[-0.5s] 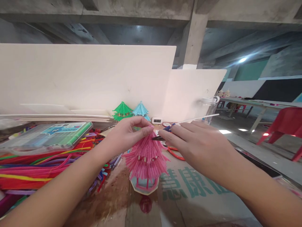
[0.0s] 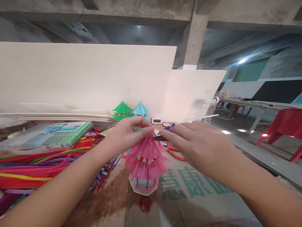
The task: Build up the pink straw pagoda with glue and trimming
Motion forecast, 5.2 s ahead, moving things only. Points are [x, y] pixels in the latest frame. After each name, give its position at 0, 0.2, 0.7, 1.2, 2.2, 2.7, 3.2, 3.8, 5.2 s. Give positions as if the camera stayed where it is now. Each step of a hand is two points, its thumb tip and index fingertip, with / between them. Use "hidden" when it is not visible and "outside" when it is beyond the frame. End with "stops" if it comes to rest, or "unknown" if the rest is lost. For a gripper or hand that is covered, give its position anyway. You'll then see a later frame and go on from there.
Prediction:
right hand: [171, 141]/[163, 134] [172, 141]/[163, 135] [172, 141]/[162, 134] [173, 139]/[163, 137] [174, 141]/[165, 136] [174, 140]/[166, 140] [170, 141]/[165, 137] [169, 139]/[164, 137] [169, 141]/[162, 138]

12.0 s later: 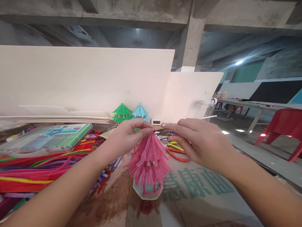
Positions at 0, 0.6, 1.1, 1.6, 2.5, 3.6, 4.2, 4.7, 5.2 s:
pink straw pagoda: [149, 165] [146, 167] [147, 167] [147, 167] [144, 161] [146, 162] stops
blue-handled cutting pliers: [166, 132] [164, 136] [164, 136] [164, 136] [166, 134] [159, 145] [161, 141] stops
left hand: [154, 129]/[154, 133] [154, 130]/[156, 135] [155, 131]/[157, 135] [155, 131]/[158, 134] [151, 128]/[146, 133] [152, 128]/[151, 133] stops
right hand: [172, 136]/[165, 128] [171, 137]/[161, 132] [169, 138]/[160, 133] [170, 137]/[161, 133] [172, 135]/[163, 129] [166, 146]/[158, 144] [168, 142]/[160, 139] stops

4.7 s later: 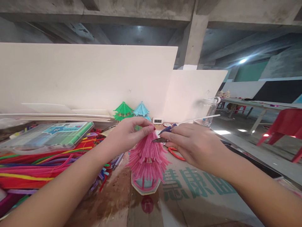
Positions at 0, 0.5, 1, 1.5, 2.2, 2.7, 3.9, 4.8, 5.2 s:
blue-handled cutting pliers: [162, 140] [163, 140] [162, 142] [168, 135] [166, 136] [172, 130] [214, 121] [225, 139] [225, 139]
small metal snips: hidden hidden hidden hidden hidden hidden hidden [167, 145] [193, 139]
left hand: [154, 127]/[154, 132] [155, 127]/[155, 132] [156, 128]/[155, 133] [156, 128]/[156, 133] [158, 130]/[159, 134] [155, 127]/[158, 130] [136, 119]/[137, 124] [156, 153]/[148, 133] [157, 151]/[150, 134]
right hand: [169, 142]/[161, 138] [170, 142]/[160, 136] [170, 140]/[159, 138] [173, 136]/[164, 131] [174, 136]/[162, 132] [175, 132]/[167, 124] [207, 112]/[194, 106] [161, 145]/[159, 149] [182, 138]/[177, 141]

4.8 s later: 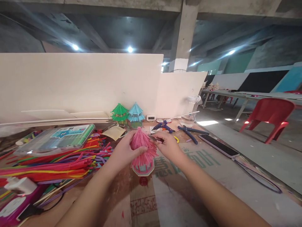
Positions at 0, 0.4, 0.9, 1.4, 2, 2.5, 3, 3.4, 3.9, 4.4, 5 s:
pink straw pagoda: [143, 152] [146, 152] [149, 153] [148, 153] [148, 154] [149, 154] [149, 154] [149, 154] [149, 154] [150, 157] [153, 157]
small metal snips: [157, 139] [175, 133] [163, 145] [170, 136] [167, 141] [165, 143] [171, 139] [162, 148] [177, 133] [169, 145] [180, 138]
left hand: [148, 146]/[142, 131] [149, 144]/[144, 132] [153, 148]/[150, 133] [147, 143]/[146, 132] [148, 144]/[148, 133] [149, 145]/[147, 132] [147, 145]/[148, 133] [148, 145]/[147, 132] [148, 145]/[148, 133] [152, 147]/[151, 134] [155, 150]/[153, 137]
right hand: [152, 140]/[151, 143] [167, 133]/[164, 136] [161, 148]/[154, 141] [162, 136]/[162, 140] [162, 141]/[160, 143] [160, 144]/[157, 140] [163, 139]/[162, 143] [162, 148]/[153, 140] [170, 132]/[171, 136] [165, 144]/[158, 140] [169, 135]/[170, 138]

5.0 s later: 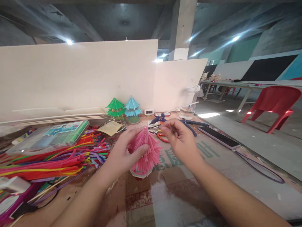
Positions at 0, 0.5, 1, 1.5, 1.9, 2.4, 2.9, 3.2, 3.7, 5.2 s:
pink straw pagoda: [145, 152] [139, 152] [139, 153] [139, 152] [138, 154] [138, 152] [140, 152] [138, 152] [133, 149] [132, 153]
small metal snips: [174, 131] [181, 117] [162, 135] [161, 137] [163, 130] [146, 124] [146, 124] [157, 111] [171, 116] [142, 130]
left hand: [147, 144]/[146, 131] [135, 128]/[135, 120] [137, 126]/[137, 129] [135, 126]/[133, 131] [136, 128]/[139, 127] [137, 133]/[139, 123] [138, 133]/[140, 128] [135, 128]/[138, 126] [137, 119]/[137, 123] [133, 121]/[134, 125]
right hand: [162, 128]/[163, 131] [171, 117]/[173, 125] [166, 137]/[159, 134] [163, 139]/[157, 136] [154, 132]/[156, 134] [139, 129]/[137, 132] [147, 127]/[145, 132] [151, 118]/[155, 125] [184, 111]/[157, 122] [147, 132]/[139, 126]

